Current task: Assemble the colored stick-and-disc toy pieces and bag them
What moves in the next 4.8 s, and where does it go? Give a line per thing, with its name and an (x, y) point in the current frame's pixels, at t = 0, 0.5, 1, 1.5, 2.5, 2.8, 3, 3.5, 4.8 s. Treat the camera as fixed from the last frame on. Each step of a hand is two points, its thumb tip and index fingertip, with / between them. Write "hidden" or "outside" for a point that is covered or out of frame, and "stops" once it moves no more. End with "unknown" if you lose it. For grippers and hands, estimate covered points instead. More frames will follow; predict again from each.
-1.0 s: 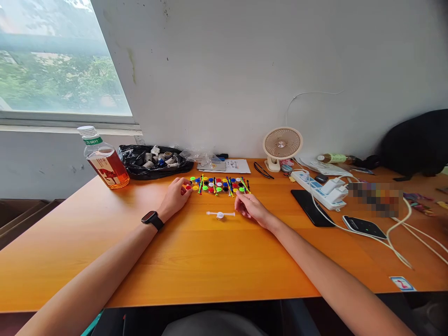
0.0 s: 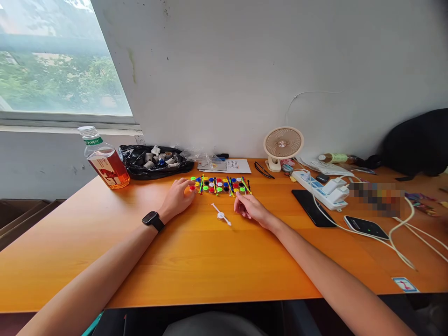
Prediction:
white stick-and-disc spinner: (221, 216) (221, 216) (221, 216) (212, 218) (270, 203) (268, 203) (263, 205) stops
green toy disc: (193, 179) (198, 187) (204, 195) (210, 203) (217, 210) stops
left hand: (196, 190)/(196, 186) (199, 185)/(198, 178) (193, 178)/(196, 177) (212, 205)/(210, 204) (203, 192)/(199, 193) (202, 191)/(199, 194) (202, 192)/(199, 194) (201, 192)/(198, 193) (199, 187)/(195, 191)
right hand: (234, 192)/(236, 211) (235, 191)/(236, 211) (236, 190)/(235, 209) (220, 223)/(216, 223) (232, 204)/(238, 206) (229, 208)/(234, 209) stops

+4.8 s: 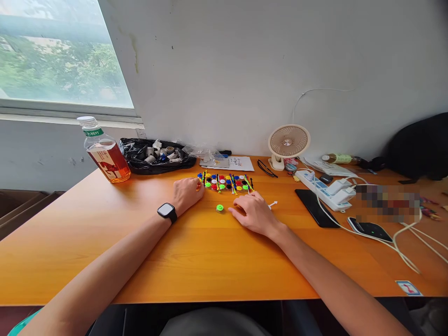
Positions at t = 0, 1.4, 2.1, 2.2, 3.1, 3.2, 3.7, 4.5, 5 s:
green toy stick: hidden (225, 199) (222, 210) (222, 210) (226, 211) stops
left hand: (202, 185)/(198, 189) (218, 199)/(212, 199) (228, 215)/(222, 213) (228, 215)/(223, 213) (227, 206)/(226, 204) (224, 197)/(223, 198) (204, 181)/(205, 182) (200, 185)/(201, 182) (201, 186)/(200, 173)
right hand: (230, 209)/(237, 211) (232, 202)/(228, 203) (230, 210)/(225, 214) (230, 211)/(225, 216) (230, 208)/(228, 210) (233, 200)/(231, 201) (241, 191)/(235, 198) (234, 204)/(232, 207) (226, 228)/(220, 213)

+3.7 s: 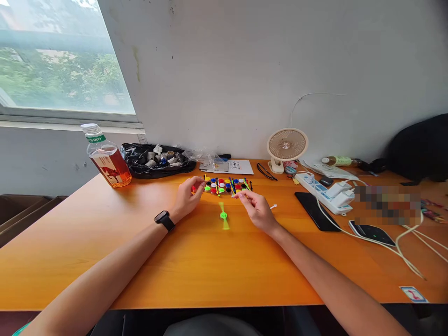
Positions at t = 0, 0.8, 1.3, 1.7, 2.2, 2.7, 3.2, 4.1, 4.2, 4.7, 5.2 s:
green toy stick: (224, 216) (224, 216) (224, 216) (230, 203) hidden hidden hidden (271, 212) stops
blue toy disc: (200, 180) (200, 180) (200, 180) (196, 185) (195, 191) (193, 192) hidden hidden hidden (220, 214) (224, 214)
blue toy stick: (202, 186) (202, 186) (202, 186) hidden hidden hidden hidden (225, 221) (223, 222) (213, 224) (215, 227)
left hand: (203, 184)/(204, 185) (199, 189)/(200, 186) (200, 189)/(199, 177) (200, 189)/(200, 187) (200, 191)/(198, 191) (199, 193)/(197, 193) (200, 192)/(196, 197) (222, 219)/(219, 222) (225, 223)/(224, 226) (216, 215)/(222, 214) (206, 210)/(215, 206)
right hand: (238, 195)/(233, 202) (232, 208)/(230, 211) (224, 232)/(218, 217) (225, 224)/(230, 227) (230, 214)/(247, 220) (243, 207)/(254, 211) (247, 202)/(257, 204) (230, 214)/(232, 214) (227, 218)/(228, 218) (226, 224)/(223, 226) (222, 229)/(222, 232)

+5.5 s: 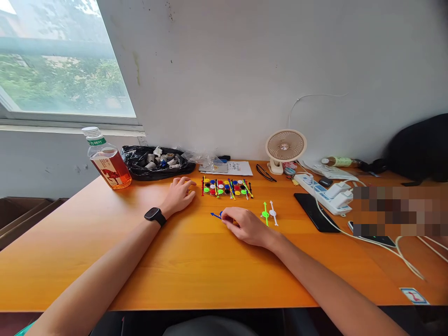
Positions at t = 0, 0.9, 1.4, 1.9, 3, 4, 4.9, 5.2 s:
left hand: (193, 192)/(197, 188) (217, 209)/(221, 210) (215, 215)/(220, 215) (216, 218)/(220, 220) (184, 182)/(190, 180) (197, 190)/(203, 185) (196, 191)/(203, 190) (197, 190)/(200, 192)
right hand: (226, 222)/(225, 224) (228, 210)/(221, 207) (229, 214)/(225, 218) (230, 216)/(226, 223) (231, 203)/(240, 216) (236, 200)/(245, 212) (233, 201)/(243, 213) (232, 202)/(236, 211)

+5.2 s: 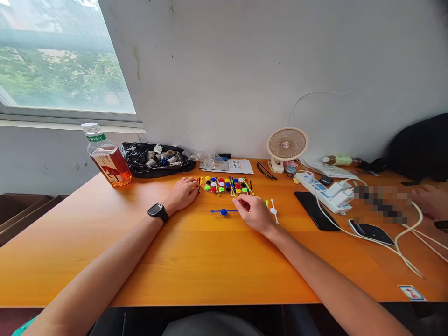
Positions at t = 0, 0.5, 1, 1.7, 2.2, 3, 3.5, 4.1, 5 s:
blue toy stick: (223, 211) (224, 219) hidden hidden hidden (266, 207) stops
yellow toy disc: hidden hidden hidden (194, 191) (217, 213) (223, 214) stops
yellow toy stick: (201, 184) (201, 190) (201, 190) (203, 187) (234, 208) (222, 227) (220, 223) (225, 207) (226, 207)
left hand: (199, 187)/(201, 190) (195, 186)/(196, 186) (198, 181)/(198, 185) (202, 189)/(202, 192) (228, 213)/(230, 215) (226, 213)/(225, 213) (226, 206)/(222, 210) (223, 205)/(213, 212) (221, 201)/(208, 209)
right hand: (234, 199)/(237, 209) (228, 218)/(224, 221) (237, 208)/(244, 220) (232, 205)/(245, 214) (240, 198)/(240, 204) (234, 222)/(231, 222) (233, 222)/(232, 224) (232, 208)/(230, 209) (234, 209)/(234, 213)

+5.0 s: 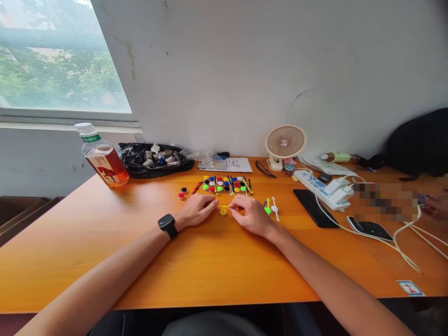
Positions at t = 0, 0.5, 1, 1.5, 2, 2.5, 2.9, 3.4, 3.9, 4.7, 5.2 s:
black toy stick: (197, 188) (197, 188) (197, 188) (197, 188) (197, 188) (197, 188) (197, 188) (198, 185) (200, 185) (194, 179) (188, 175)
left hand: (219, 201)/(206, 209) (221, 204)/(220, 204) (226, 215)/(227, 215) (225, 215)/(224, 216) (225, 218)/(224, 217) (220, 201)/(221, 199) (202, 185)/(201, 185) (197, 189)/(195, 189) (199, 190)/(197, 191) (193, 183)/(193, 186) (190, 179)/(190, 178)
right hand: (232, 209)/(232, 212) (235, 214)/(235, 220) (236, 213)/(234, 219) (234, 211)/(231, 215) (232, 211)/(230, 213) (232, 196)/(230, 202) (234, 195)/(235, 202) (233, 198)/(238, 208) (231, 202)/(236, 210) stops

